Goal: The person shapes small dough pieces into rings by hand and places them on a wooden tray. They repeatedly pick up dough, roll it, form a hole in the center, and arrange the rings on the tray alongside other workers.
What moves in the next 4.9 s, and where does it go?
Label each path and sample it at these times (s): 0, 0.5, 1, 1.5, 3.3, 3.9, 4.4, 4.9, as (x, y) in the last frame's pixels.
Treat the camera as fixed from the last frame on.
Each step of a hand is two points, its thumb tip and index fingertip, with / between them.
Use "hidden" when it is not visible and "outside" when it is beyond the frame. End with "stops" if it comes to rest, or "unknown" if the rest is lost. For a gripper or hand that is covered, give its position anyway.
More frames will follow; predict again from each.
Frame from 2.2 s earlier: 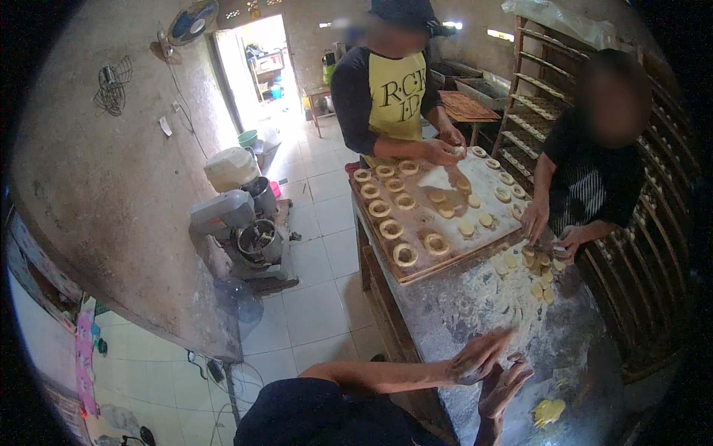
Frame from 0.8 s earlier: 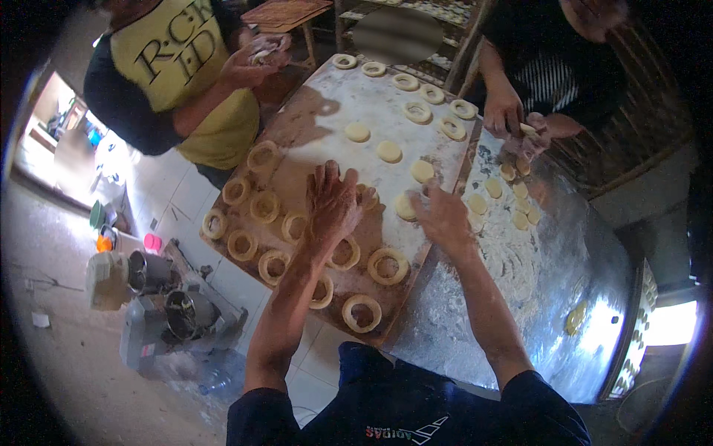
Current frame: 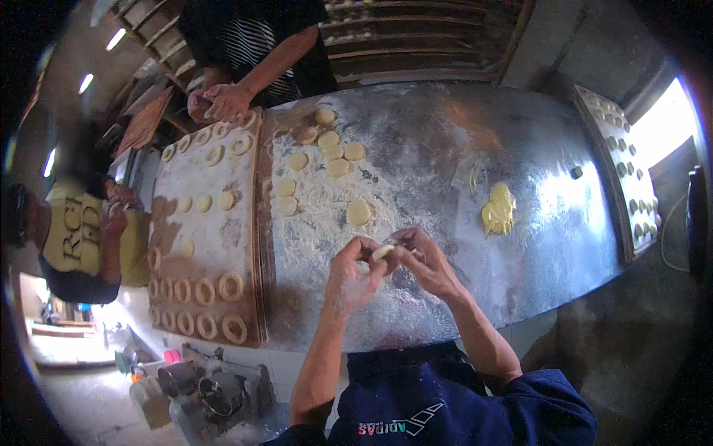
pale dough piece shaped into a ring: (382, 253) (433, 290) (425, 306) (414, 300) hidden (232, 242) stops
pale dough piece shaped into a ring: (359, 212) (359, 212) (359, 212) (359, 212) (443, 265) (434, 267) (385, 271) (430, 305)
left hand: (382, 262)/(375, 253) (416, 280)/(397, 231) (383, 303)/(342, 294) (377, 288)/(346, 269) (447, 267)/(437, 246) (423, 273)/(409, 220) (340, 250)/(319, 229) (408, 304)/(375, 290)
right hand: (400, 252)/(402, 240) (428, 286)/(432, 284) (438, 320)/(431, 283) (425, 287)/(415, 279) (450, 270)/(450, 262) (426, 264)/(436, 234) (395, 272)/(396, 244) (450, 291)/(434, 281)

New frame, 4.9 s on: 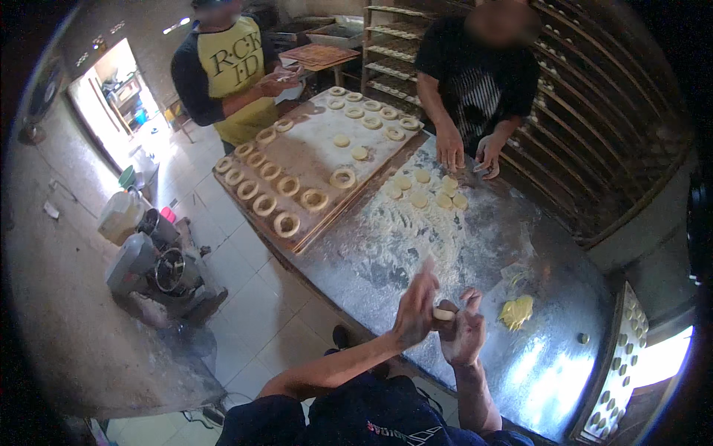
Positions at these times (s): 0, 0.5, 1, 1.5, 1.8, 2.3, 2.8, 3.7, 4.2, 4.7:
pale dough piece shaped into a ring: (443, 314) (410, 304) (349, 235) (318, 187) (316, 168) stops
pale dough piece shaped into a ring: (393, 192) (393, 192) (393, 192) (393, 192) (393, 192) (393, 200) (430, 283) (446, 285) (442, 284) (446, 301)
left hand: (437, 295)/(430, 266) (405, 270)/(396, 237) (336, 201)/(339, 200) (313, 169)/(312, 150) (313, 152)/(309, 141) (335, 172)/(329, 165) (424, 288)/(421, 275) (440, 288)/(458, 255) (424, 257)/(417, 232) (436, 285)/(431, 262)
right hand: (464, 313)/(458, 302) (426, 290)/(421, 288) (363, 221)/(358, 222) (316, 169)/(326, 160) (374, 175)/(383, 170) (389, 210)/(403, 205) (453, 302)/(462, 300) (448, 288)/(461, 277) (457, 280)/(460, 270) (486, 287)/(455, 284)

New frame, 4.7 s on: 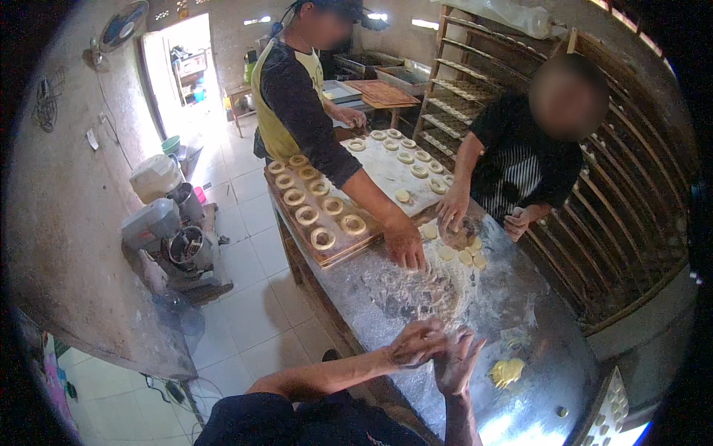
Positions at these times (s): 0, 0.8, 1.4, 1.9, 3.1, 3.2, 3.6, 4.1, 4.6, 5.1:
pale dough piece shaped into a ring: (448, 340) (355, 225) (344, 182) stops
pale dough piece shaped into a ring: (403, 196) (403, 196) (404, 199) (430, 298) (447, 318) (457, 323) (444, 328) (458, 365) (460, 350) (422, 273)
left hand: (443, 323)/(446, 300) (353, 218)/(355, 207) (341, 189)/(343, 172) (389, 237)/(390, 228) (454, 328)/(465, 309) (457, 329)/(475, 318) (443, 312)/(444, 304) (469, 341)/(473, 313) (460, 314)/(460, 297) (424, 263)/(428, 238)
right hand: (485, 337)/(459, 330) (363, 220)/(370, 219) (409, 190)/(420, 190) (423, 279)/(440, 277) (451, 326)/(454, 324) (447, 329)/(460, 319) (444, 338)/(462, 332) (461, 360)/(464, 359) (471, 346)/(469, 343) (421, 274)/(419, 274)

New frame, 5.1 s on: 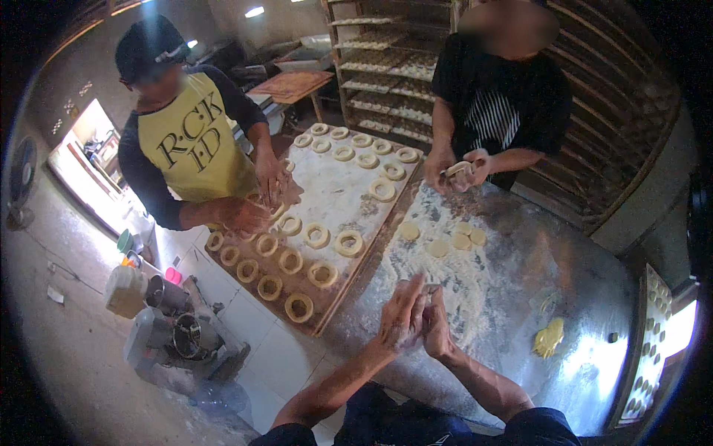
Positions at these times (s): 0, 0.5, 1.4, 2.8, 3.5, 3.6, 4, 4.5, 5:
pale dough piece shaped into a ring: (424, 307) (366, 211) (365, 217) stops
pale dough piece shaped into a ring: (409, 231) (409, 231) (459, 330) (467, 340) (463, 354) (446, 340) (367, 273) (335, 218) (336, 208)
left hand: (423, 301)/(415, 270) (360, 203)/(356, 186) (460, 331)/(459, 318) (459, 319)/(444, 287) (457, 347)/(450, 316) (424, 318)/(414, 293) (347, 248)/(340, 226) (323, 198)/(321, 184) (334, 207)/(331, 188)
right hand: (423, 298)/(420, 298) (374, 201)/(387, 191) (486, 348)/(498, 345) (464, 356)/(485, 321) (472, 357)/(476, 334) (460, 344)/(461, 325) (366, 261)/(367, 241) (334, 206)/(346, 192) (479, 266)/(489, 261)

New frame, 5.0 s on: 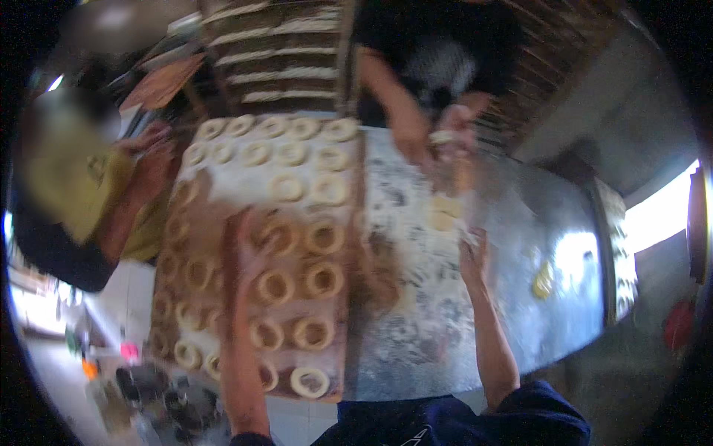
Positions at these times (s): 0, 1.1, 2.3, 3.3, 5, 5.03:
pale dough piece shaped into a ring: (442, 220) (486, 308) (493, 328) (328, 314) (242, 241) (242, 241)
left hand: (274, 232)/(259, 209) (494, 310)/(486, 312) (482, 322)/(462, 307) (315, 335)/(286, 320) outside outside
right hand: (462, 237)/(469, 228) (518, 317)/(516, 307) (501, 343)/(504, 313) (327, 315)/(317, 284) (534, 317)/(536, 314) (534, 321)/(536, 318)

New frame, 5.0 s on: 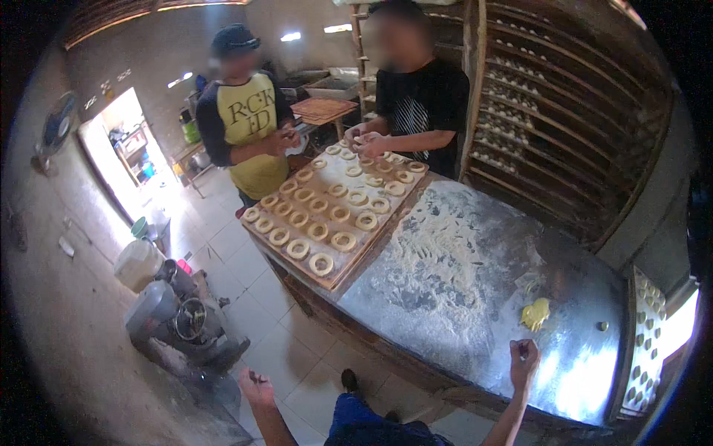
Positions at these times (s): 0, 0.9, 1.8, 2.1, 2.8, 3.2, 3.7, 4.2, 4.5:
left hand: (246, 365)/(246, 371) outside outside outside outside outside (273, 430)/(274, 426) (288, 431)/(286, 427) (301, 419)/(298, 421)
right hand: (514, 345)/(518, 345) (403, 413)/(407, 410) (334, 393)/(335, 391) (350, 382)/(351, 382) (326, 383)/(329, 384) (387, 419)/(385, 416) outside outside (441, 434)/(442, 431)

